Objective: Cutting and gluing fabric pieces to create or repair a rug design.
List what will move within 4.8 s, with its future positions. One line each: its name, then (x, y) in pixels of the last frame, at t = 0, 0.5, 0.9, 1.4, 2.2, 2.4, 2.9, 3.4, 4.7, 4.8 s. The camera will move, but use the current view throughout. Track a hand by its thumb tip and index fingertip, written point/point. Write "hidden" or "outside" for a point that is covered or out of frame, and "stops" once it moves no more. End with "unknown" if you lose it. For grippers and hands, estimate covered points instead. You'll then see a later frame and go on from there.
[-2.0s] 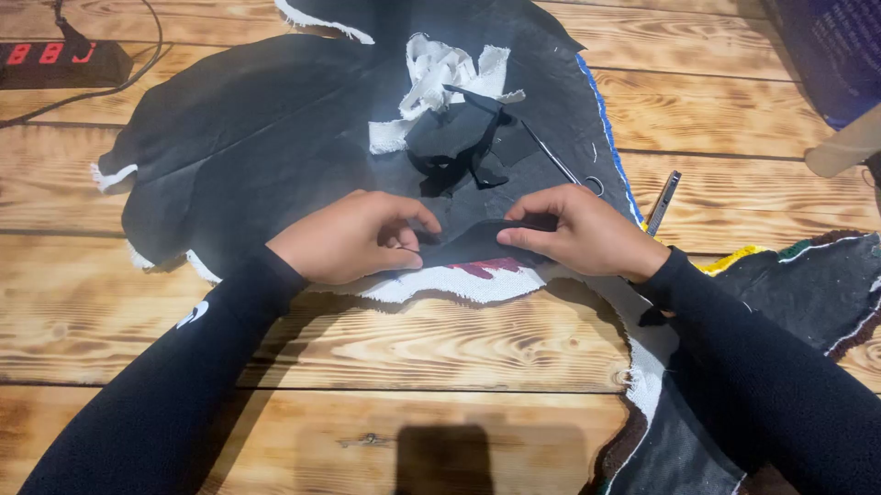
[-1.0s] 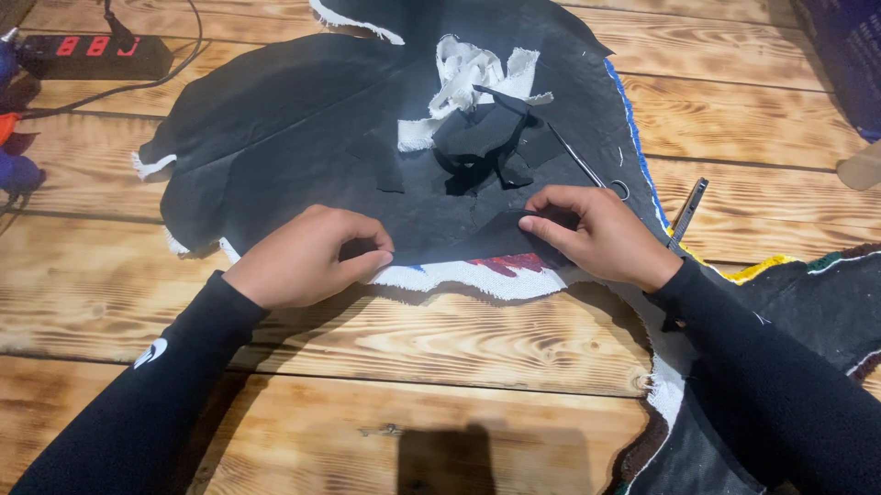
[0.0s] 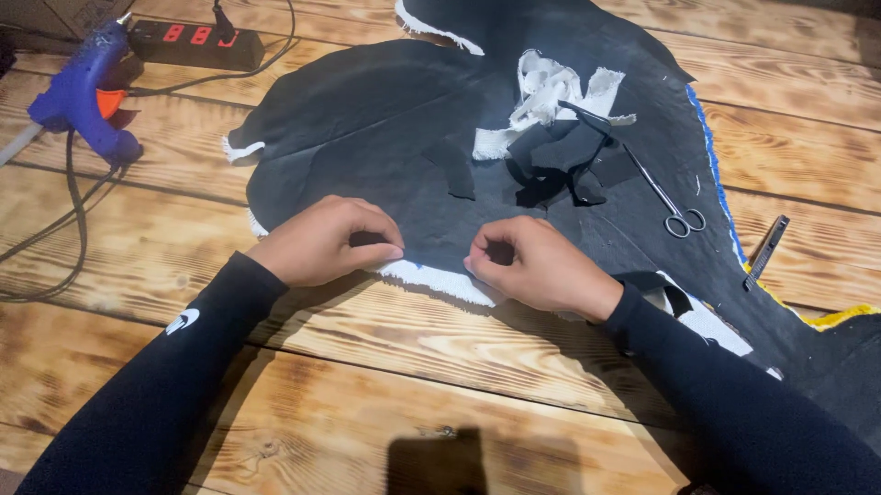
blue hot glue gun: (80, 94) (80, 94) (80, 94) (102, 87) (279, 164) (352, 193) (511, 169) (683, 202) (805, 328) (799, 325)
large black backing fabric: (471, 168) (470, 165) (508, 164) stops
left hand: (398, 257)/(397, 251) (355, 247)/(356, 236) (259, 129)/(259, 141) (150, 114)/(65, 114) (271, 235)/(251, 163) (335, 270)/(316, 186) (505, 255)/(438, 186) (628, 330)/(617, 244) (727, 275)/(729, 273) (725, 275)/(727, 276)
right hand: (467, 262)/(482, 270) (436, 256)/(456, 261) (407, 233)/(439, 245) (397, 215)/(428, 229) (443, 145)/(430, 124) (507, 138)/(492, 114) (561, 246)/(536, 219) (646, 240)/(604, 229) (797, 341)/(747, 345) (794, 334)/(745, 347)

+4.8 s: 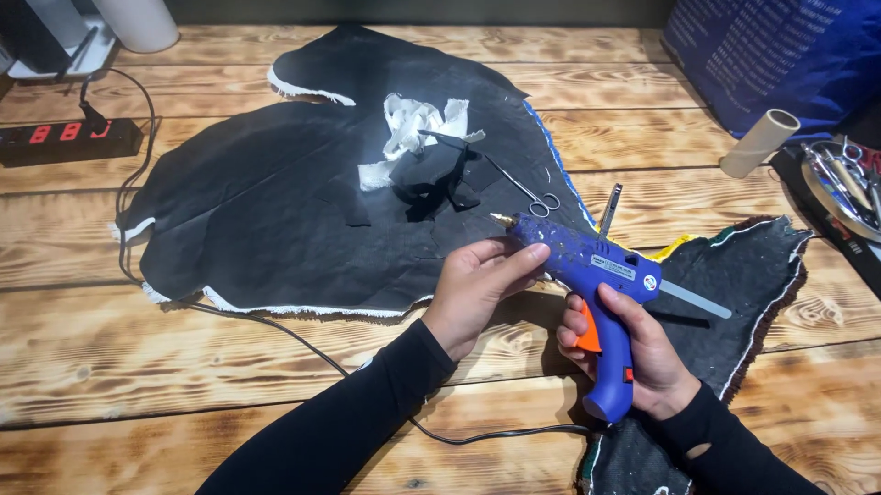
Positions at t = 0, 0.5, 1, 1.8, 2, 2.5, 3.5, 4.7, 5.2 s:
blue hot glue gun: (597, 278) (589, 273) (584, 269) (530, 226) (477, 195) (442, 186) (386, 182) (389, 221) (402, 194)
large black backing fabric: (358, 195) (358, 195) (358, 195) (358, 195) (358, 195) (358, 195) (340, 206) (350, 196) (350, 196)
left hand: (535, 251)/(543, 252) (535, 253)/(541, 249) (522, 241)/(533, 245) (441, 193)/(458, 199) (385, 165)/(402, 170) (344, 147)/(360, 155) (295, 133)/(316, 139) (344, 147)/(357, 163) (351, 141)/(362, 158)
right hand: (606, 286)/(578, 307) (602, 285)/(578, 315) (594, 293)/(559, 291) (634, 268)/(570, 269) (649, 265)/(608, 256) (563, 289)/(571, 261) (484, 246)/(485, 236) (460, 123)/(453, 144) (437, 211)/(441, 174)

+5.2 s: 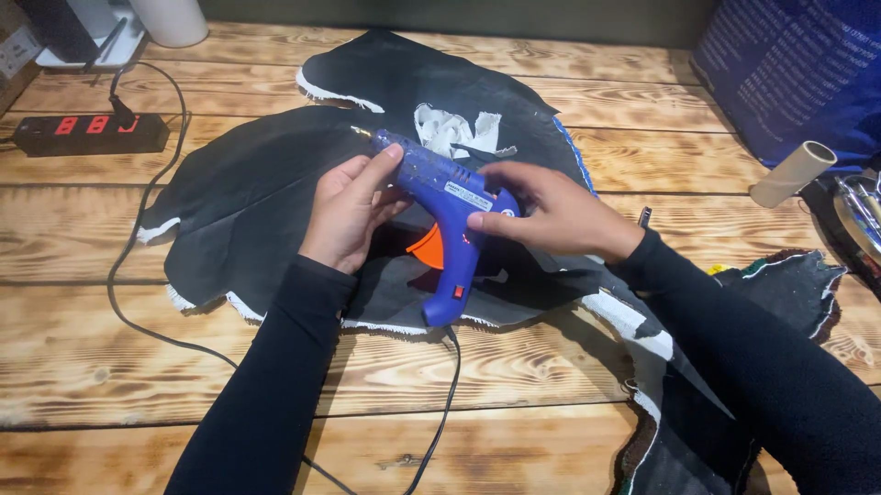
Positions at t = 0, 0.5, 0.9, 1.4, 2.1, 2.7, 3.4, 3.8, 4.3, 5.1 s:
blue hot glue gun: (454, 209) (457, 184) (458, 180) (430, 152) (322, 131) (291, 133) (251, 129) (144, 113) (55, 128) (39, 175)
left hand: (393, 151)/(400, 168) (369, 139)/(384, 150) (368, 137)/(385, 146) (328, 115)/(348, 129) (120, 171)/(72, 134) (124, 172)/(86, 130) (128, 167)/(85, 121) (102, 120)/(144, 132) (67, 178)/(63, 151) outside
right hand: (475, 225)/(478, 187) (468, 267)/(452, 267) (472, 265)/(454, 252) (448, 231)/(420, 193) (351, 189)/(333, 175) (318, 191)/(296, 172) (292, 179)/(267, 174) (161, 151)/(138, 157) (45, 223)/(65, 163) (115, 233)/(113, 203)

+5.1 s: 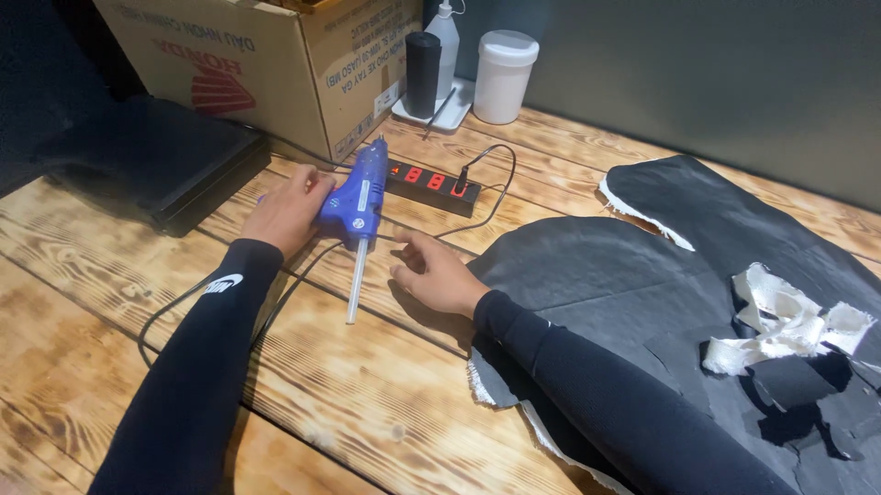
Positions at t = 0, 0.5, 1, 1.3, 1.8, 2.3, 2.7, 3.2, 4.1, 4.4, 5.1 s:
large black backing fabric: (695, 357) (695, 357) (695, 357) (695, 357) (695, 357) (695, 357) (695, 357) (695, 357) (695, 357) (695, 357) (707, 375)
left hand: (318, 218)/(331, 182) (325, 231)/(338, 180) (314, 230)/(335, 178) (471, 212)/(469, 197) (771, 361)/(718, 354) outside outside outside outside outside outside
right hand: (393, 270)/(395, 241) (393, 283)/(395, 253) (415, 282)/(413, 249) (511, 259)/(498, 246) outside/(867, 369) outside outside outside outside outside outside

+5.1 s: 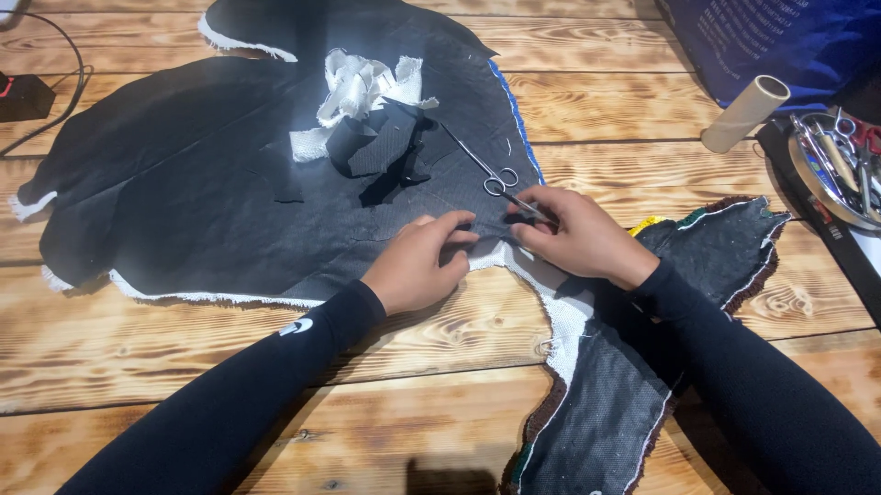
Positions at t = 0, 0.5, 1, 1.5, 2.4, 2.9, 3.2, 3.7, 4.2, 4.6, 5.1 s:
metal tweezers: (526, 209) (563, 172) (556, 185) (568, 188) (567, 193) (563, 164) (554, 167) stops
left hand: (463, 260)/(471, 216) (478, 278)/(482, 231) (469, 239)/(473, 224) (465, 228)/(474, 227) (463, 219)/(463, 212) (462, 218)/(462, 212) (461, 216)/(464, 213) stops
right hand: (515, 233)/(510, 214) (571, 195)/(580, 185) (568, 203)/(569, 188) (576, 205)/(576, 188) (575, 209)/(578, 199) (575, 182)/(579, 172) (568, 186)/(578, 179) (560, 188)/(574, 184) (564, 188)/(573, 179) stops

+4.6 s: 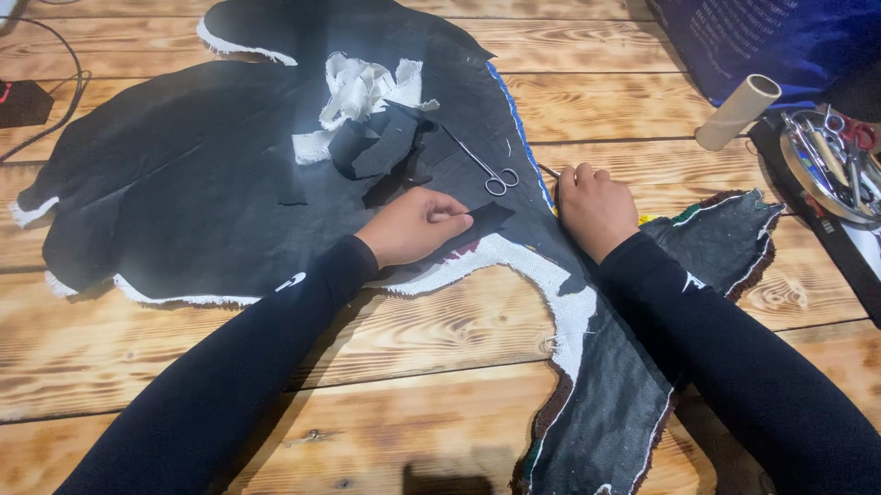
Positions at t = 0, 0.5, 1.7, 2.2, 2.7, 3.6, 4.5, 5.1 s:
metal tweezers: (549, 172) (550, 171) hidden (579, 177) (572, 170) (624, 379) (609, 385) (593, 196)
left hand: (469, 223)/(469, 221) (469, 224)/(470, 223) (507, 284)/(504, 263) (554, 339)/(576, 329) (567, 349)/(573, 345) (587, 361)/(602, 358) (581, 364)/(582, 360) (561, 361)/(572, 358)
right hand: (567, 193)/(574, 181) (568, 193)/(575, 182) (509, 188)/(512, 176) (598, 204)/(612, 183) (597, 179)/(597, 166) (654, 402)/(646, 376) (635, 404)/(631, 380) (607, 215)/(599, 193)

